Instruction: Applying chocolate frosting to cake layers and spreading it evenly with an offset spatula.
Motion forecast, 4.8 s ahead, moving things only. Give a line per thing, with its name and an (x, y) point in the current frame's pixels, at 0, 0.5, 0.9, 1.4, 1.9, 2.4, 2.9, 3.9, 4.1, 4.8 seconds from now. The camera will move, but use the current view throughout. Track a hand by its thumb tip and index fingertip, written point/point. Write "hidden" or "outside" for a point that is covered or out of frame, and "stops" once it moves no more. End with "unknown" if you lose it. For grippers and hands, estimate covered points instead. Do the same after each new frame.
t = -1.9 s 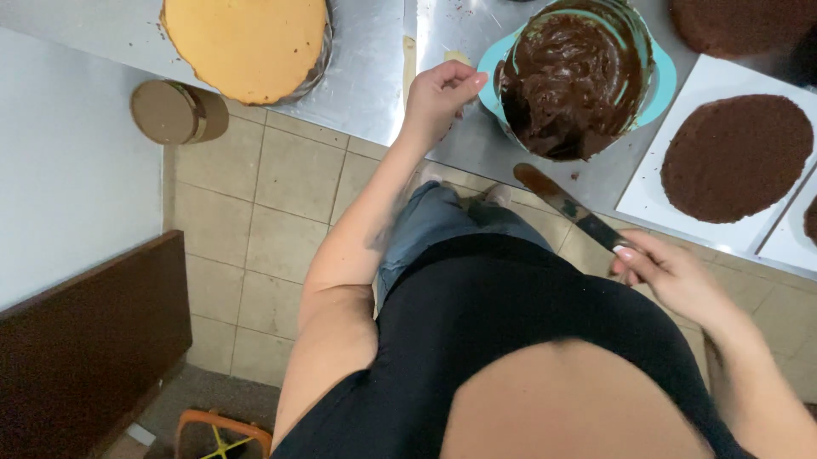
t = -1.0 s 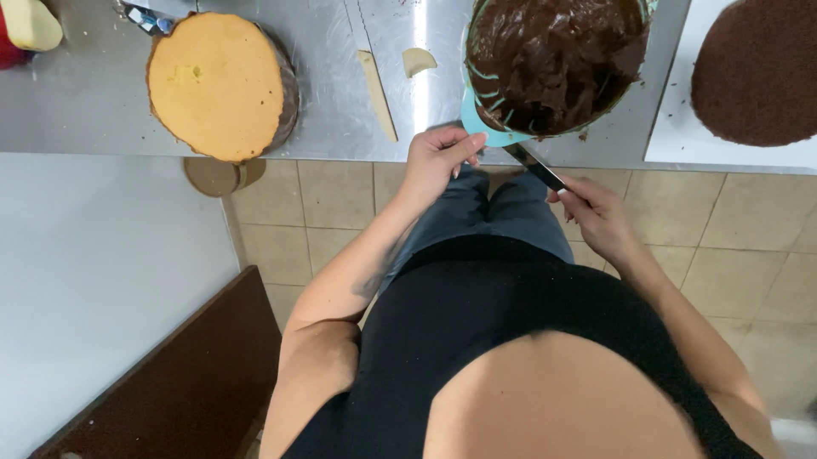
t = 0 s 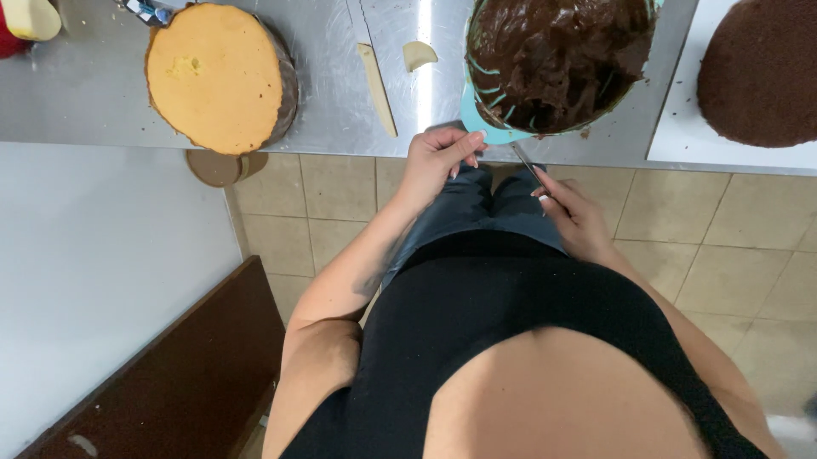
teal bowl of chocolate frosting: (559, 55) (560, 56) (559, 58) (549, 71) (557, 49) (558, 40) (574, 38) (572, 49) (575, 51) (590, 57)
metal offset spatula with dark handle: (539, 179) (535, 183) (539, 186) (657, 215) (752, 166) (639, 152) (754, 121) (737, 46) (745, 47) (751, 59)
left hand: (480, 135)/(483, 144) (480, 138)/(482, 149) (487, 151)/(484, 158) (477, 146)/(484, 151) (458, 108)/(468, 129) (481, 78)/(450, 41) (474, 53)/(495, 1) (528, 27)/outside (514, 26)/outside (534, 42)/outside
right hand: (544, 200)/(539, 172) (539, 203)/(537, 173) (550, 209)/(544, 184) (677, 215)/(660, 214) (784, 176)/(773, 173) (653, 180)/(641, 150) outside/(796, 117) (804, 53)/(776, 30) (768, 30)/(747, 17) (767, 63)/(748, 37)

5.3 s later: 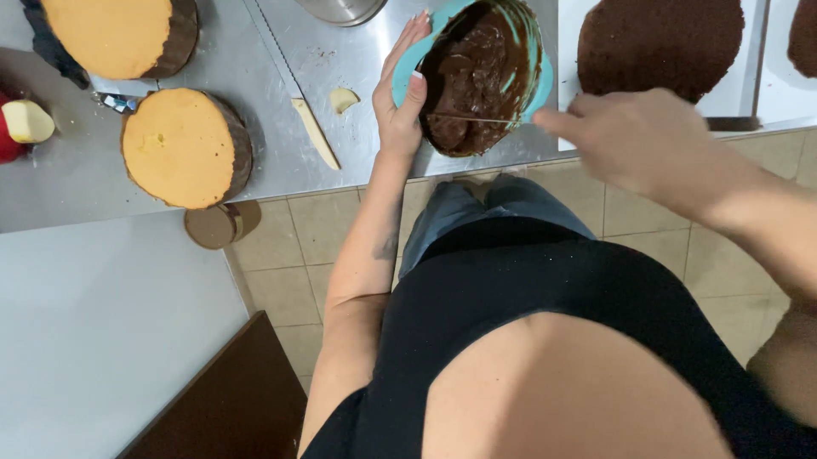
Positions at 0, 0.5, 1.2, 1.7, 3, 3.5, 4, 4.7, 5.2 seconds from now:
teal bowl of chocolate frosting: (477, 77) (480, 77) (483, 77) (480, 83) (487, 91) (492, 88) (485, 99) (484, 98) (484, 92)
metal offset spatula with dark handle: (568, 122) (585, 87) (613, 87) (562, 169) (576, 168) (556, 192) (607, 103) (580, 185) (607, 111)
left hand: (423, 76)/(429, 28) (429, 80)/(440, 33) (428, 79)/(437, 35) (417, 71)/(426, 31) (447, 62)/(447, 38) (446, 75)/(446, 53) (429, 75)/(437, 64) (439, 68)/(437, 55) (431, 68)/(433, 54)
right hand: (587, 136)/(547, 114) (595, 100)/(582, 71) (626, 90)/(613, 71) (571, 188)/(552, 157) (582, 168)/(564, 144) (560, 196)/(528, 178) (648, 121)/(601, 72) (589, 193)/(571, 169) (622, 113)/(601, 79)

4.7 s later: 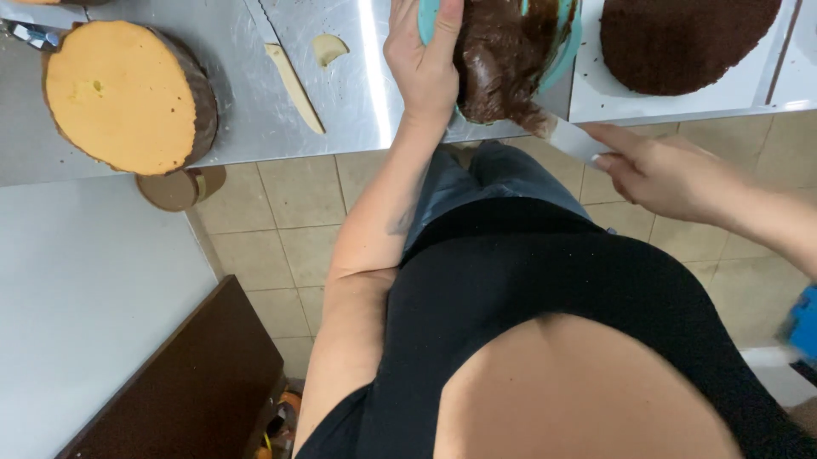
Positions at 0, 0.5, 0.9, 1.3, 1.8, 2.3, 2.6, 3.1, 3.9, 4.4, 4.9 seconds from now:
teal bowl of chocolate frosting: (508, 45) (508, 37) (511, 38) (507, 38) (505, 41) (518, 44) (521, 44) (522, 44) (518, 41) (524, 42) (517, 38)
metal offset spatula with dark handle: (600, 153) (643, 67) (571, 120) (619, 115) (580, 157) (613, 98) (574, 108) (630, 72) (622, 77) (594, 138) (581, 127)
left hand: (458, 3)/outside (448, 2)/outside outside (447, 8)/outside outside (472, 6)/outside (476, 10)/outside (477, 12)/outside (470, 15)/outside (485, 12)/outside (471, 11)/outside
right hand: (610, 162)/(590, 134) (661, 70)/(641, 28) (606, 140)/(573, 99) (632, 120)/(613, 86) (581, 170)/(574, 121) (626, 111)/(614, 78) (559, 105)/(565, 114) (602, 57)/(631, 61) (597, 68)/(606, 82) (557, 145)/(560, 137) (526, 125)/(552, 123)

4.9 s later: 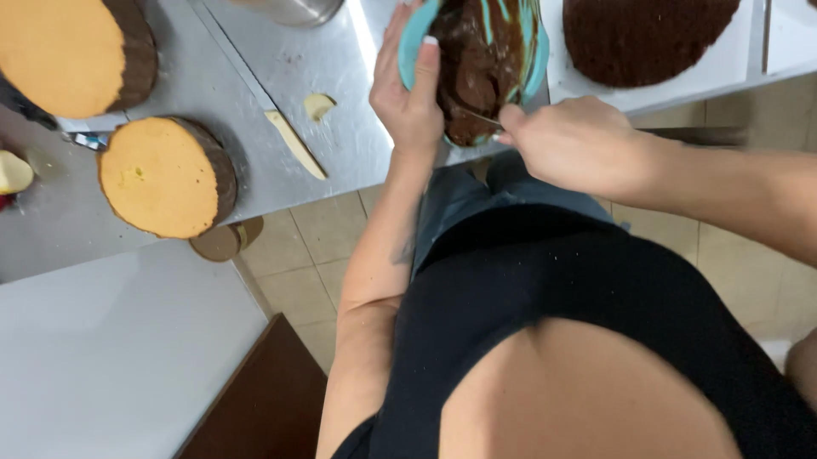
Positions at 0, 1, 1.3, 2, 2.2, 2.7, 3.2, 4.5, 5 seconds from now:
teal bowl of chocolate frosting: (480, 61) (491, 76) (496, 78) (481, 59) (480, 63) (482, 70) (488, 62) (486, 71) (486, 77)
metal offset spatula with dark handle: (562, 131) (608, 48) (586, 115) (556, 155) (591, 83) (567, 137) (600, 75) (617, 94) (610, 91)
left hand: (432, 46)/(420, 12) (439, 48)/(430, 20) (460, 51)/(454, 29) (445, 59)/(429, 24) (431, 57)/(418, 22) (431, 40)/(430, 19) (426, 43)/(420, 14) (426, 56)/(422, 24) (436, 74)/(437, 36)
right hand: (507, 138)/(534, 132) (568, 45)/(598, 36) (574, 116)/(595, 127) (513, 138)/(530, 170) (574, 90)/(603, 101) (536, 132)/(556, 144) (583, 86)/(599, 107) (588, 90)/(618, 98) (588, 93)/(620, 97)

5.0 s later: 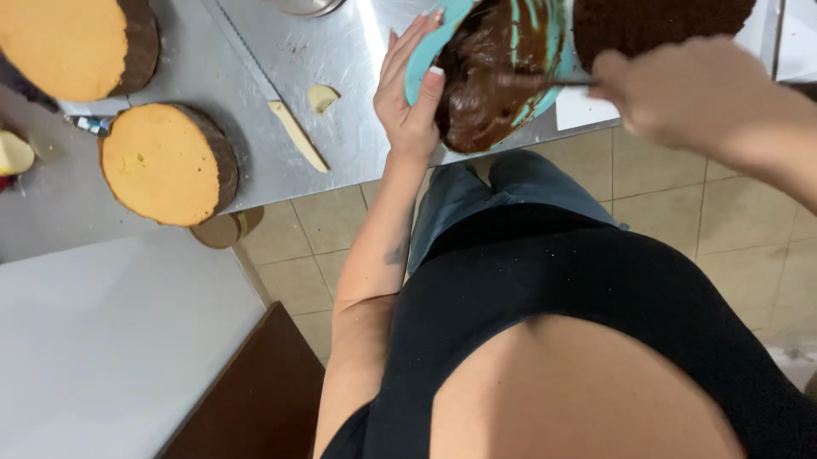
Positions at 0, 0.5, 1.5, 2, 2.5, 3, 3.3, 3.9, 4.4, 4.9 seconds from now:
teal bowl of chocolate frosting: (493, 70) (496, 69) (497, 64) (502, 26) (527, 0) (452, 8) (402, 24) (403, 33) (406, 33) (411, 41)
metal offset spatula with dark handle: (619, 83) (635, 89) (549, 150) (518, 151) (529, 140) (652, 119) (774, 23) (726, 55) (752, 46) (816, 16)
left hand: (441, 68)/(442, 29) (451, 73)/(451, 28) (445, 59)/(437, 17) (430, 86)/(426, 13) (399, 18)/(429, 0) (352, 45)/outside (307, 76)/(331, 61) (307, 77)/(328, 59) (312, 74)/(333, 64) (319, 81)/(334, 57)
right hand: (597, 85)/(629, 89) (612, 109)/(598, 93) (519, 140)/(534, 163) (514, 123)/(501, 156) (543, 117)/(516, 154) (658, 105)/(620, 138) (754, 54)/(810, 24) (717, 70)/(743, 62) (750, 49)/(731, 65) (800, 33)/(798, 6)

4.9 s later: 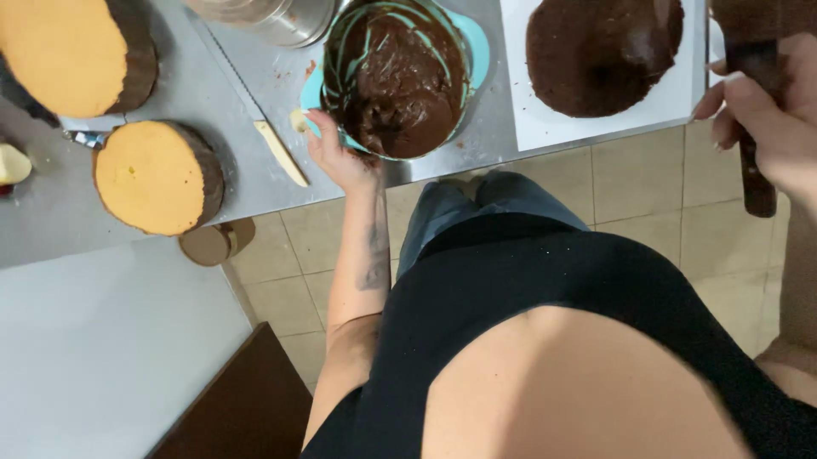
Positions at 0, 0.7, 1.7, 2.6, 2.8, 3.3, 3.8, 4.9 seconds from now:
teal bowl of chocolate frosting: (396, 79) (424, 104) (402, 76) (411, 68) (418, 65) (376, 60) (384, 76) (388, 55)
metal offset spatula with dark handle: (753, 64) (547, 105) (498, 173) (548, 113) (495, 116) (533, 145) (567, 102) (541, 147)
left hand: (311, 113)/(326, 92) (355, 101)/(361, 60) (328, 114)/(329, 38) (292, 91)/(316, 38) (295, 83)/(332, 41) (249, 89)/(294, 55) (299, 104)/(297, 37) (251, 117)/(298, 91)
right hand: (740, 78)/(736, 55) (563, 109)/(491, 89) (487, 172)/(457, 135) (554, 141)/(518, 96) (506, 146)/(483, 103) (548, 185)/(523, 138) (602, 113)/(563, 64) (546, 153)/(526, 115)

